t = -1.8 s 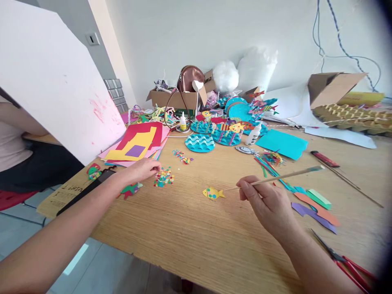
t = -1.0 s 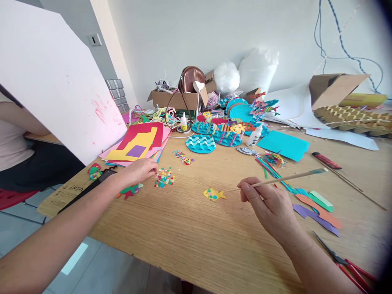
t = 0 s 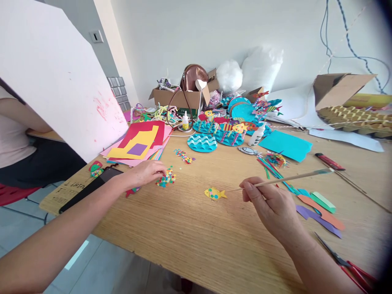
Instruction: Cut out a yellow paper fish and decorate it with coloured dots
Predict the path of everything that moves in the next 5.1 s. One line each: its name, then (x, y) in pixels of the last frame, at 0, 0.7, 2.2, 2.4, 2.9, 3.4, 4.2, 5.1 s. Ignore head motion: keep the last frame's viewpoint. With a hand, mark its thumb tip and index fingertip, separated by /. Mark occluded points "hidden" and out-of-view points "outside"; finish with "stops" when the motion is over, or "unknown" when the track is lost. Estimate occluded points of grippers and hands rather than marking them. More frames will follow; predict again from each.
thin wooden stick with blue tip: (279, 180) (278, 180) (278, 181) (278, 180) (279, 181) (278, 180) (255, 202) (252, 202)
small red paper dot: hidden hidden hidden hidden hidden hidden (213, 178) (232, 179)
left hand: (164, 176)/(165, 179) (158, 178)/(161, 180) (157, 178)/(159, 181) (158, 178)/(159, 182) (157, 179)/(160, 182) (161, 174)/(160, 178) (212, 178)/(213, 174) (230, 183)/(230, 179)
right hand: (246, 184)/(245, 200) (246, 185)/(246, 201) (247, 184)/(247, 200) (246, 184)/(247, 201) (247, 184)/(247, 201) (246, 183)/(246, 201) (230, 186)/(231, 181) (235, 185)/(234, 185)

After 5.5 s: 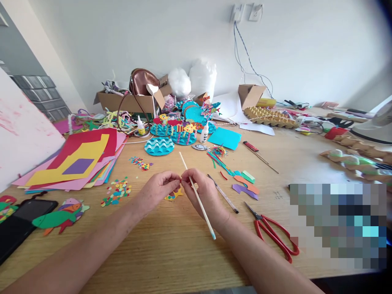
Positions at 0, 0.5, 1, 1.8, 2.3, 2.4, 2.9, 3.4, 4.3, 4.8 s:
thin wooden stick with blue tip: (197, 194) (196, 195) (199, 189) (201, 193) (185, 202) (183, 202) (186, 197) (186, 198) (189, 196) (190, 184)
small red paper dot: (181, 181) (175, 228) (175, 228) (175, 228) (175, 228) (175, 228) (175, 228) (175, 228) (138, 192) (162, 184)
left hand: (183, 181)/(183, 186) (180, 182)/(179, 183) (168, 177)/(171, 175) (120, 191)/(125, 191) (123, 210)/(131, 198) (120, 209)/(130, 199) (126, 195)/(127, 199) (123, 190)/(128, 192) (137, 191)/(138, 195) (164, 184)/(163, 186)
right hand: (185, 182)/(182, 183) (185, 182)/(182, 184) (188, 181)/(185, 178) (187, 180)/(186, 180) (182, 188)/(171, 188) (184, 189)/(170, 189) (182, 189)/(172, 191) (182, 189)/(173, 193) (184, 188)/(174, 192) (177, 182)/(177, 176)

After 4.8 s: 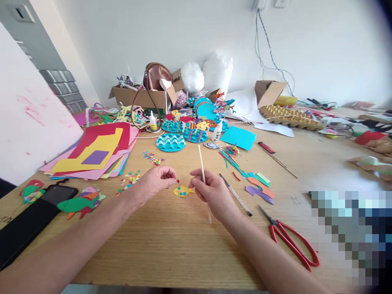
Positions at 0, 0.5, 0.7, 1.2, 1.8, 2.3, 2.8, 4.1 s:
thin wooden stick with blue tip: (205, 183) (205, 185) (205, 185) (199, 178) (192, 184) (192, 184) (193, 184) (219, 148)
small red paper dot: (178, 180) (190, 181) (191, 181) (190, 185) (182, 189) stops
left hand: (178, 181)/(176, 182) (192, 182)/(189, 183) (192, 182)/(189, 183) (170, 194)/(177, 195) stops
right hand: (191, 179)/(191, 174) (191, 182)/(194, 186) (191, 182)/(193, 186) (194, 187)/(193, 190) (187, 191)/(184, 194) (186, 190)/(183, 193) (185, 190)/(184, 192) (202, 162)/(200, 168)

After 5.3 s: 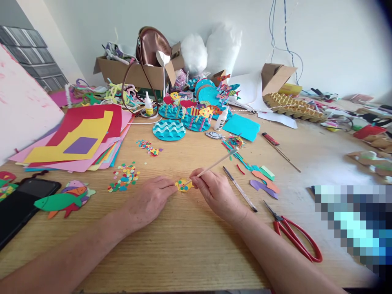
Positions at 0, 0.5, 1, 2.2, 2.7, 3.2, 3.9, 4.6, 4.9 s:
thin wooden stick with blue tip: (211, 167) (213, 167) (213, 164) (235, 164) (241, 166) (241, 166) (240, 166) (217, 187) (213, 189)
left hand: (170, 192)/(181, 191) (169, 192)/(180, 191) (171, 191)/(182, 189) (167, 189)/(178, 187) (113, 184)/(117, 186) (121, 184)/(122, 186) (120, 176)/(120, 181) (190, 176)/(186, 165) (195, 177)/(191, 167)
right hand: (193, 178)/(190, 182) (194, 177)/(191, 182) (195, 174)/(193, 180) (204, 173)/(199, 176) (207, 171)/(202, 174) (207, 172)/(202, 176) (208, 171)/(202, 175) (196, 175)/(196, 170) (195, 176)/(193, 173)

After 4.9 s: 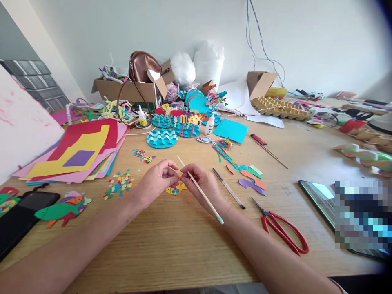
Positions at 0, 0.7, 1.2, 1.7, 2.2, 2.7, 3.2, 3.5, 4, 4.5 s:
thin wooden stick with blue tip: (200, 189) (197, 188) (189, 191) (188, 192) (187, 192) (188, 192) (213, 164) (200, 171) stops
small red paper dot: (179, 176) (180, 180) (176, 185) (175, 186) (176, 186) (176, 185) hidden hidden hidden hidden
left hand: (182, 178)/(179, 170) (160, 188)/(168, 190) (158, 195)/(167, 198) (158, 194)/(167, 197) (158, 194)/(167, 198) (158, 194)/(166, 198) (159, 192)/(168, 195) stops
right hand: (183, 178)/(181, 175) (183, 179)/(180, 177) (179, 183)/(174, 184) (179, 183)/(174, 183) (178, 183)/(174, 183) (178, 182)/(174, 181) (188, 171)/(187, 183) (183, 177)/(185, 191) stops

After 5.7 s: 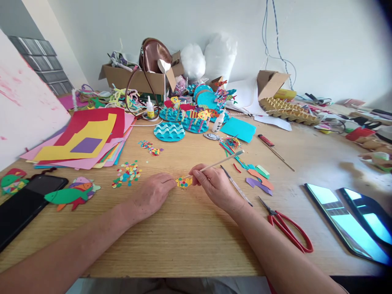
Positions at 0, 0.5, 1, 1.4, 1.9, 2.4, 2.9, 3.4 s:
thin wooden stick with blue tip: (213, 165) (211, 165) (225, 162) (236, 166) stops
left hand: (169, 185)/(176, 188) (168, 186)/(177, 188) (168, 183)/(176, 185) (135, 161)/(139, 161) (125, 177)/(131, 180) (124, 183)/(127, 186) (127, 181)/(128, 185) (124, 177)/(123, 182)
right hand: (194, 171)/(194, 186) (195, 170)/(195, 185) (203, 165)/(198, 178) (208, 162)/(202, 163) stops

